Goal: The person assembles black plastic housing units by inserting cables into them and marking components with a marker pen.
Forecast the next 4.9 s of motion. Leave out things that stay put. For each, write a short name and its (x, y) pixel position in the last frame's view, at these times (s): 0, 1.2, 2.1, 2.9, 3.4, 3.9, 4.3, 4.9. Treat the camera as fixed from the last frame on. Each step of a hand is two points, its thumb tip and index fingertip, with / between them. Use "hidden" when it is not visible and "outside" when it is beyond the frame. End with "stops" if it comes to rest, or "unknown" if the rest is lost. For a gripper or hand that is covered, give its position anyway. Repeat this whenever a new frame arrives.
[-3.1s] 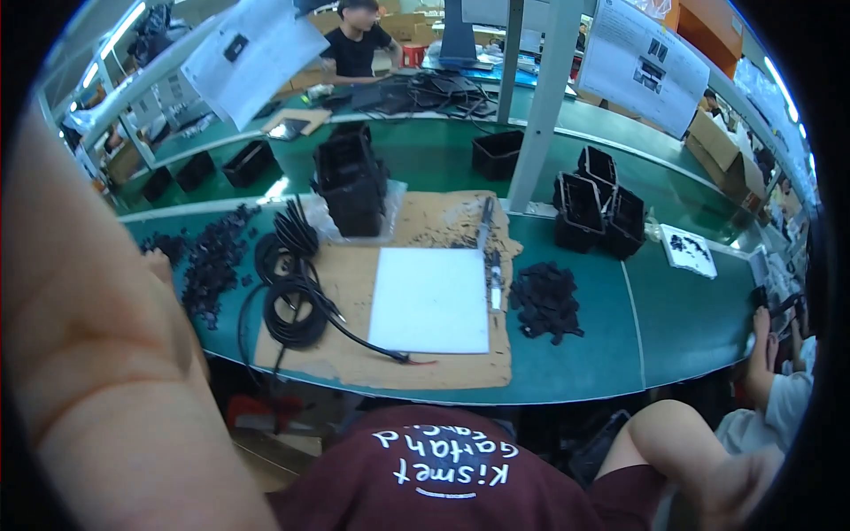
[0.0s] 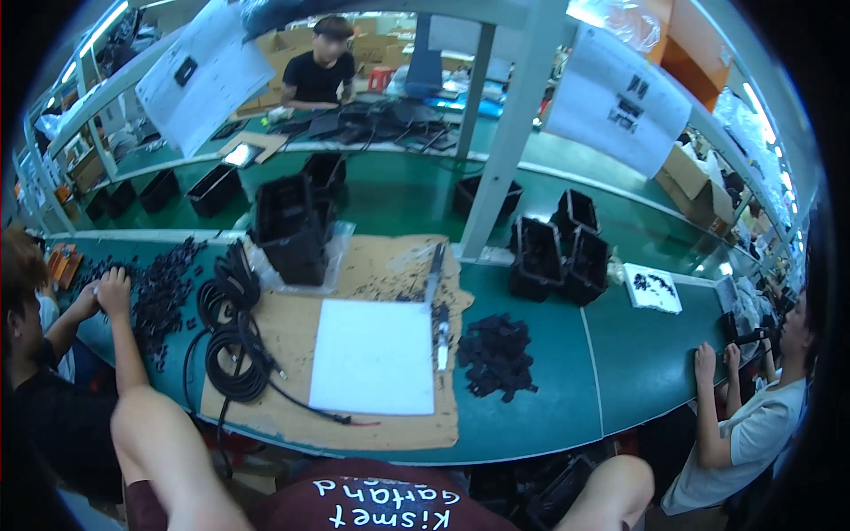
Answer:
black plastic housing: (575, 215) (527, 182) (575, 170) (682, 509) hidden hidden hidden hidden
black plastic housing: (478, 198) (478, 198) (528, 163) (628, 498) hidden hidden hidden hidden
black plastic housing: (535, 258) (535, 258) (535, 258) (535, 258) (535, 258) (535, 258) (528, 266) (636, 358)
black plastic housing: (586, 265) (586, 265) (586, 265) (586, 265) (586, 265) (586, 265) (586, 265) (652, 327)
left hand: outside (341, 375)/(348, 370) (312, 381)/(320, 373) (325, 397)/(342, 387) (342, 407)/(360, 398) (314, 404)/(333, 400) (304, 402)/(309, 394) (283, 394)/(295, 381)
right hand: outside (506, 198)/(490, 177) (524, 185)/(531, 177) (620, 512)/(626, 512) outside (628, 408)/(628, 407) (526, 307)/(542, 278) (632, 387)/(640, 389)

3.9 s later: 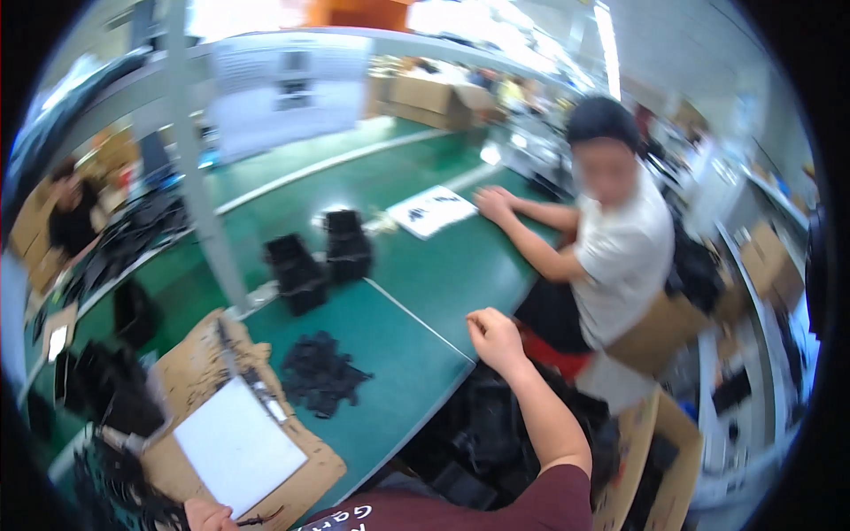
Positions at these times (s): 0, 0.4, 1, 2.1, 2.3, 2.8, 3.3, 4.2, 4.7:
black plastic housing: (296, 273) (296, 280) (430, 285) hidden hidden hidden hidden hidden hidden
black plastic housing: (347, 246) (347, 246) (428, 248) hidden hidden hidden hidden hidden hidden
black plastic housing: (134, 312) (134, 312) (134, 312) (134, 312) (134, 312) (143, 304) (146, 329) (155, 295) (498, 385)
black plastic housing: (106, 385) (106, 385) (106, 385) (106, 385) (106, 385) (106, 385) (105, 398) (70, 385) (166, 405)
black plastic housing: (137, 409) (137, 409) (137, 409) (137, 409) (137, 409) (137, 409) (147, 426) (112, 348) (426, 453)
left hand: (222, 520)/(226, 508) (220, 523)/(214, 515) (202, 528)/(199, 513) unknown
right hand: (470, 321)/(470, 320) (318, 314)/(317, 279) (447, 309)/(461, 303) (455, 288)/(452, 283) (238, 340)/(232, 334) (165, 335)/(144, 305) (164, 360)/(131, 362) (138, 320)/(124, 320) (451, 406)/(422, 401)

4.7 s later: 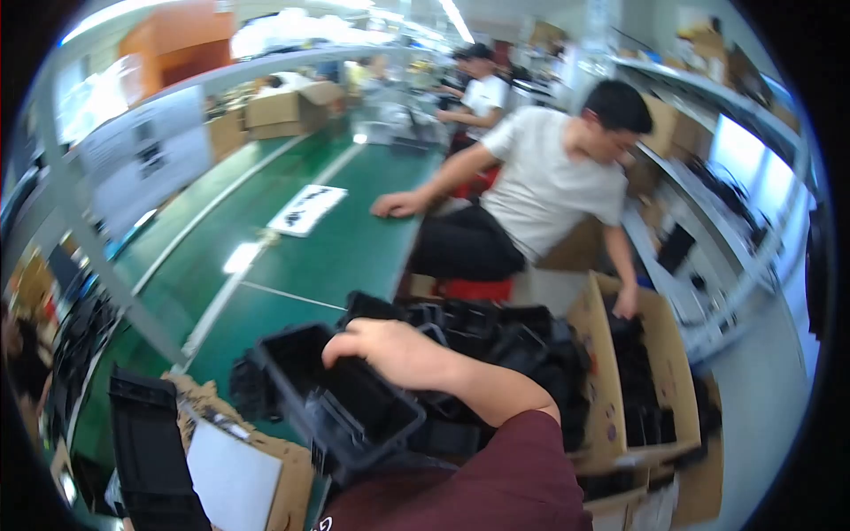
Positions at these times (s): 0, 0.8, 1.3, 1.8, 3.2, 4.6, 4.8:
black plastic housing: (150, 451) (352, 418) (481, 353) (644, 355) hidden hidden hidden
black plastic housing: hidden hidden hidden hidden (92, 463) (211, 505) (223, 513)
left hand: (122, 514)/(142, 480) (292, 447)/(308, 440) (345, 437)/(349, 418) (264, 504)/(275, 501) (109, 485)/(103, 483) outside/(240, 530) outside/(230, 530)
right hand: (359, 354)/(332, 359) (603, 345)/(608, 344) (479, 380)/(491, 364) (500, 339)/(511, 333) (291, 425)/(291, 419) (282, 513)/(233, 483) (247, 470)/(217, 486)

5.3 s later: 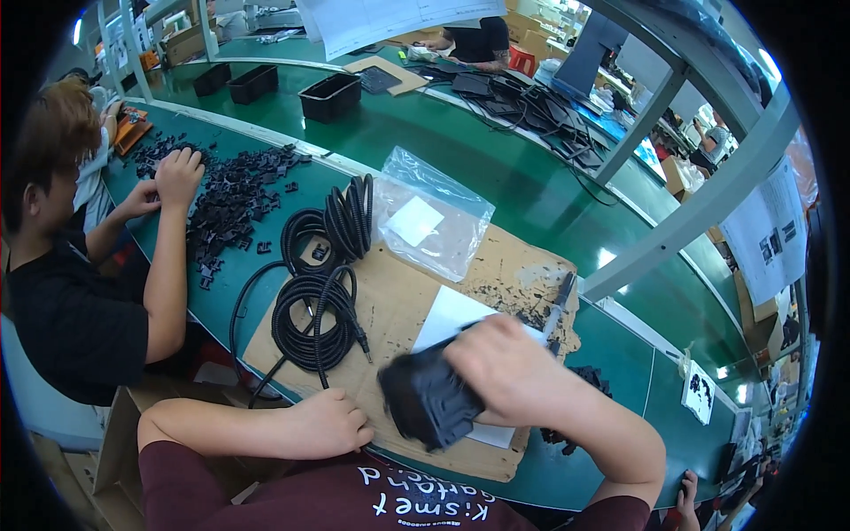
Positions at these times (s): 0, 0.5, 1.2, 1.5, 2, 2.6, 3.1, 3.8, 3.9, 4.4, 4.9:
black plastic housing: (436, 392) (480, 366) (481, 357) (487, 358) stops
coiled black cable: (315, 320) (320, 317) (314, 316) (329, 316) (324, 314) (320, 314) (329, 320) stops
small black rubber piece: hidden hidden hidden hidden hidden hidden hidden (577, 426) (578, 432) (561, 429) (488, 461)
left hand: (361, 449)/(355, 430) (399, 443)/(402, 419) (414, 390)/(413, 334) (431, 385)/(443, 333) (410, 404)/(434, 321) (408, 421)/(417, 348) (419, 462)/(428, 436) (433, 465)/(439, 453) (438, 462)/(444, 454) (439, 461)/(448, 453) (442, 460)/(464, 429)
right hand: (466, 397)/(456, 360) (453, 464)/(460, 417) (491, 425)/(533, 380) (481, 431)/(532, 380) (485, 433)/(534, 377) (494, 443)/(536, 397) (442, 458)/(452, 447) (576, 426)/(584, 419) (577, 427)/(585, 424) (574, 433)/(577, 426) (503, 470)/(512, 461)

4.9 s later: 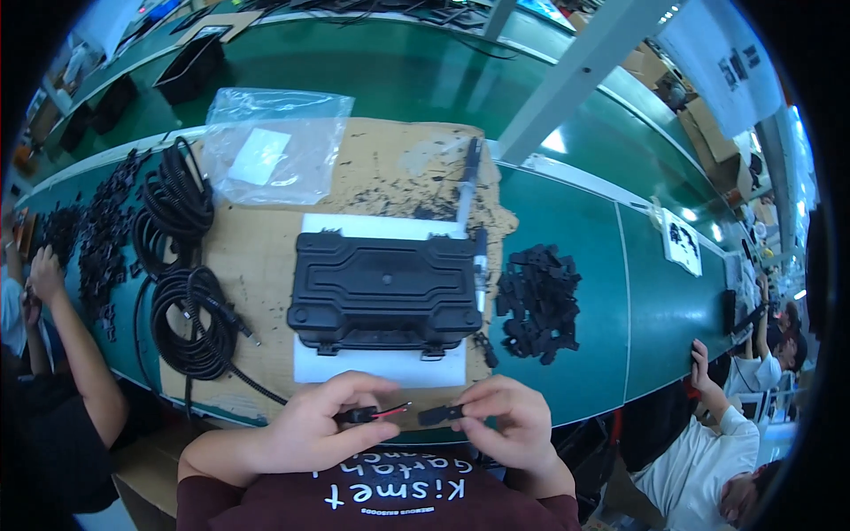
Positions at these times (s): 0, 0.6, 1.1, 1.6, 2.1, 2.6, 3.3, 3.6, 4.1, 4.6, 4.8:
small black rubber piece: (440, 416) (417, 424) (422, 381) (417, 382) (415, 376) (391, 397) (396, 428) (396, 431) (386, 436) (381, 432) (348, 428)
left hand: (383, 433)/(393, 386) (389, 431)/(396, 406) (393, 457)/(402, 445) (399, 423)/(405, 441) (384, 404)/(397, 415) (385, 427)/(391, 367) (382, 437)/(389, 417) (383, 443)/(392, 420) (384, 460)/(398, 431) (388, 453)/(387, 424) (371, 453)/(373, 421)
right hand: (465, 419)/(470, 408) (439, 428)/(421, 398) (450, 396)/(427, 378) (444, 398)/(422, 375) (438, 400)/(432, 372) (420, 412)/(415, 404) (407, 443)/(402, 427) (401, 440)/(408, 430) (415, 456)/(402, 440) (413, 447)/(403, 437) (477, 386)/(477, 368)

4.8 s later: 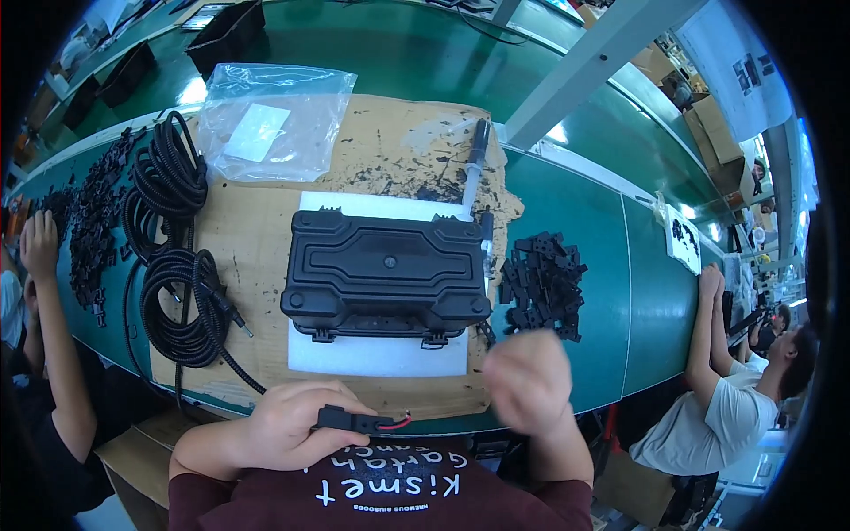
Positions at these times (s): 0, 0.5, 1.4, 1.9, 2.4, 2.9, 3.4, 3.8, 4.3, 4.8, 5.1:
coiled black cable: (185, 308) (186, 309) (186, 311) (180, 316) (174, 311) (174, 312) (174, 313) (173, 312) (174, 312) (168, 319) (173, 314)
small black rubber piece: (344, 419) (359, 414) (359, 411) (359, 403) (375, 398) (375, 403) (374, 401) (383, 387) (379, 393) (370, 393) (384, 391)
syringe of black glue: (487, 236) (487, 255) (569, 324) (572, 352) (466, 475) (452, 468) (456, 469) (461, 477) (471, 480) (466, 466) (473, 470)
left hand: (368, 445)/(370, 411) (374, 436)/(374, 407) (373, 434)/(374, 409) (375, 428)/(370, 405) (381, 406)/(380, 379) (386, 408)/(384, 382) (385, 417)/(367, 392) (383, 420)/(370, 399) stops
right hand: (479, 376)/(480, 357) (480, 318)/(479, 270) (641, 354)/(599, 311) (637, 418)/(598, 352) outside/(500, 510) (530, 530)/(488, 491) (540, 527)/(493, 488) (563, 525)/(505, 489) (571, 522)/(510, 487) (579, 502)/(518, 475) (586, 489)/(519, 471)

